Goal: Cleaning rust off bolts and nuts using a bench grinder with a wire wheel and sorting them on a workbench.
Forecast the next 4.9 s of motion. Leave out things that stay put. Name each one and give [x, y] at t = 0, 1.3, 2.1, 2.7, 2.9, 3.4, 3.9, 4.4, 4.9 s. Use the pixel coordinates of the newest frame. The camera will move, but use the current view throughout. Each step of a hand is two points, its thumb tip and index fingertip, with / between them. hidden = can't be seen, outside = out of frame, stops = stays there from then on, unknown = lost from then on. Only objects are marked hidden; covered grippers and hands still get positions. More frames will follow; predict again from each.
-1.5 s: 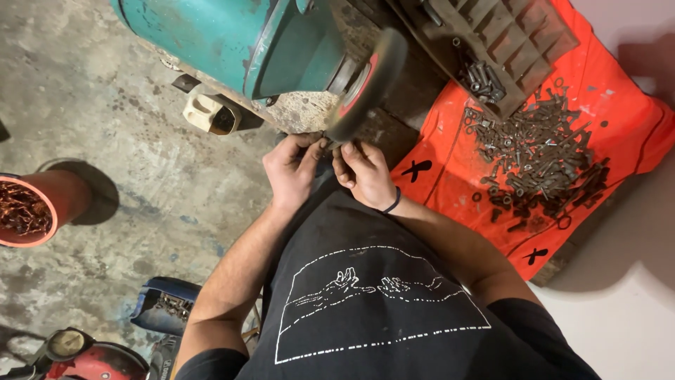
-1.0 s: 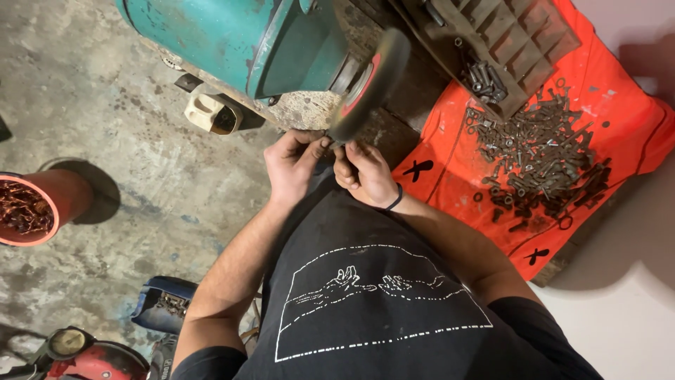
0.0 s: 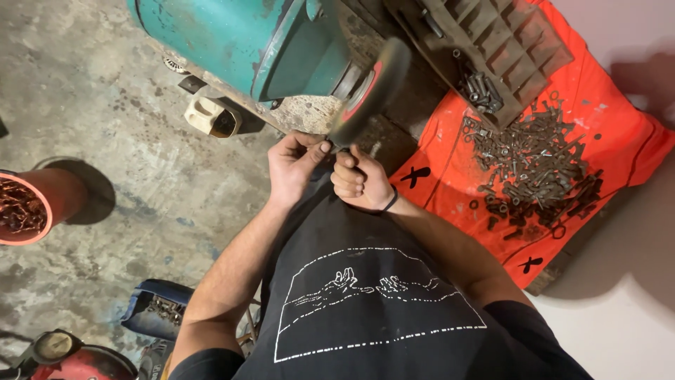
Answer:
bolt with washer: [334, 149] [335, 148] [334, 146] [337, 157] [341, 154] [345, 151] stops
left hand: [324, 146]/[321, 144] [324, 147]/[319, 141] [323, 145]/[319, 139] [327, 157]/[322, 147] [332, 155]/[338, 149] [336, 149]/[345, 150] stops
right hand: [356, 144]/[353, 166] [347, 153]/[337, 163] [354, 149]/[340, 162] [338, 164]/[333, 166] [340, 161]/[338, 156] [350, 156]/[342, 162] [359, 150]/[358, 170] [348, 154]/[347, 154] [355, 152]/[350, 166]

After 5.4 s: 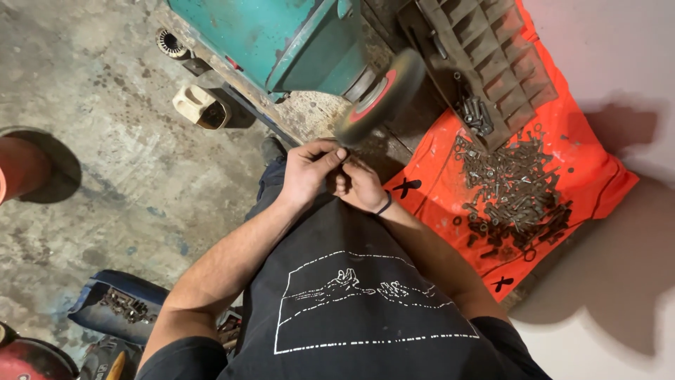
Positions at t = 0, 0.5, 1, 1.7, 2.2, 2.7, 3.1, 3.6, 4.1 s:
bolt with washer: [346, 155] [349, 157] [347, 158] [335, 161] [339, 146] [337, 144] [336, 144] [339, 149] [340, 162]
left hand: [341, 152]/[343, 152] [345, 151]/[347, 156] [342, 155]/[346, 158] [323, 165]/[325, 152] [327, 149]/[324, 144] [327, 146]/[326, 141] [328, 143]/[325, 137] [325, 149]/[324, 143] [328, 168]/[328, 163]
right hand: [347, 160]/[343, 165] [350, 162]/[346, 167] [347, 164]/[342, 167] [342, 165]/[339, 163] [349, 153]/[346, 157] [350, 151]/[344, 158] [352, 149]/[343, 158] [353, 156]/[343, 164] [348, 167]/[357, 156]

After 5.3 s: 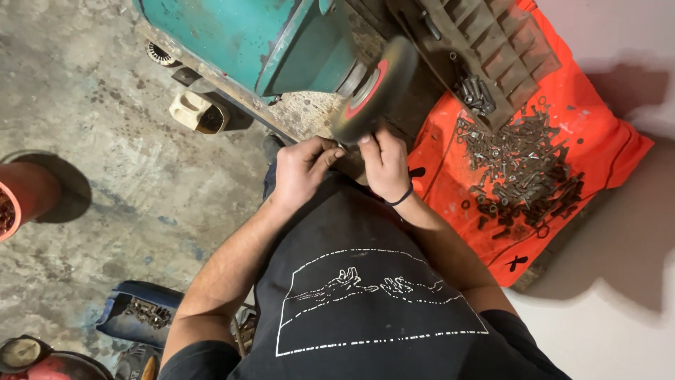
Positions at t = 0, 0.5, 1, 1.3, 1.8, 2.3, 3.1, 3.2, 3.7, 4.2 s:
left hand: [341, 152]/[333, 150] [346, 157]/[336, 152] [345, 151]/[346, 159] [339, 149]/[351, 159] [346, 156]/[351, 162] [342, 147]/[352, 156] [336, 148]/[349, 148] [332, 145]/[345, 158] [343, 152]/[347, 151] [335, 150]/[346, 152]
right hand: [364, 133]/[361, 120] [363, 131]/[361, 119] [361, 133]/[358, 123] [360, 133]/[359, 127] [360, 129]/[359, 117] [361, 124]/[354, 133] stops

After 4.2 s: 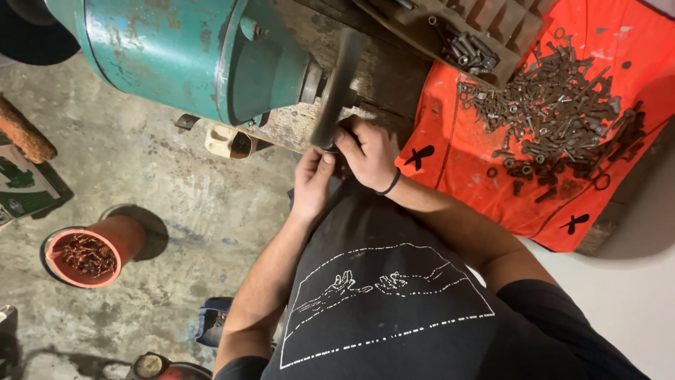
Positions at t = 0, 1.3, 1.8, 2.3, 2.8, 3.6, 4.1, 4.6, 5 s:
bolt with washer: [329, 150] [332, 150] [331, 149] [331, 152] [369, 202] [493, 190] [513, 191] [530, 194] [550, 202]
left hand: [324, 154]/[338, 153] [323, 150]/[341, 153] [331, 157]/[332, 155] [321, 153]/[340, 153] [357, 205]/[362, 192] [490, 190]/[480, 192] [507, 186]/[492, 205] [517, 191]/[502, 209] [530, 210]/[537, 193]
right hand: [336, 128]/[336, 131] [335, 128]/[333, 134] [336, 130]/[337, 130] [340, 137]/[341, 140] [377, 208]/[377, 195] [501, 184]/[496, 182] [525, 190]/[526, 189] [544, 199]/[554, 186] [567, 203]/[556, 186]

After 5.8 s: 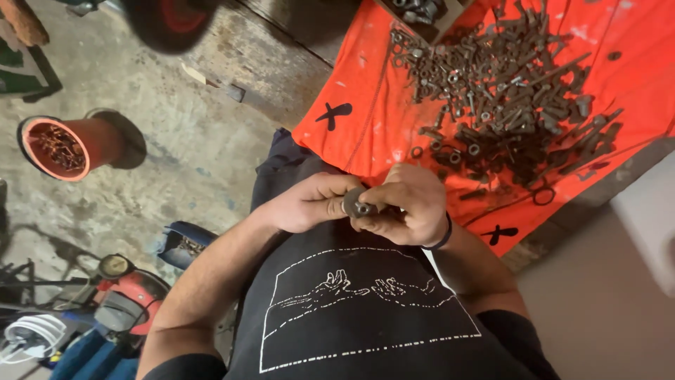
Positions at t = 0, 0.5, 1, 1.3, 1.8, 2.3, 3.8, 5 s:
bolt with washer: [360, 206] [313, 167] [312, 152] [322, 155] [321, 141] [317, 150] [337, 130] [364, 158]
left hand: [350, 206]/[366, 211] [306, 173]/[302, 167] [298, 158]/[298, 160] [307, 155]/[306, 165] [172, 127]/[218, 135] [259, 142]/[252, 142] [331, 132]/[329, 135] [356, 163]/[342, 151]
right hand: [358, 219]/[367, 194] [320, 164]/[328, 157] [320, 149]/[324, 145] [322, 153]/[330, 144] [329, 135]/[327, 142] [328, 144]/[331, 153] [345, 126]/[337, 133] [377, 147]/[371, 169]

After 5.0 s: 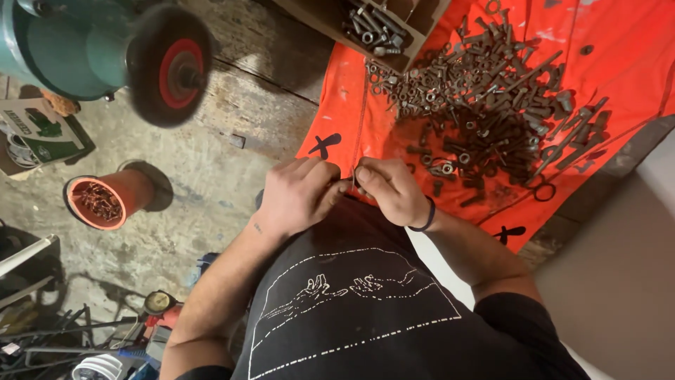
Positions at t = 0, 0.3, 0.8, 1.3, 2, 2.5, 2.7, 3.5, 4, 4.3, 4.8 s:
bolt with washer: [352, 180] [347, 176] [346, 179] [339, 154] [333, 136] [298, 174] [307, 170] [274, 210] [227, 254] [161, 312] [127, 269]
long brown pole: hidden hidden hidden hidden outside outside outside outside outside outside [89, 375]
left hand: [345, 186]/[330, 178] [340, 178]/[325, 191] [336, 176]/[344, 186] [140, 293]/[123, 276] [187, 227]/[171, 215] [258, 188]/[244, 171] [287, 191]/[286, 176] [281, 290]/[286, 285] outside outside [63, 377]/outside
right hand: [362, 169]/[362, 189] [354, 174]/[360, 179] [337, 192]/[350, 180] [348, 156]/[350, 161] [335, 141]/[345, 140] [321, 165]/[327, 165] [325, 162]/[323, 171] [269, 208]/[278, 205] [226, 257]/[231, 247] [160, 316]/[164, 305] [129, 273]/[136, 261]

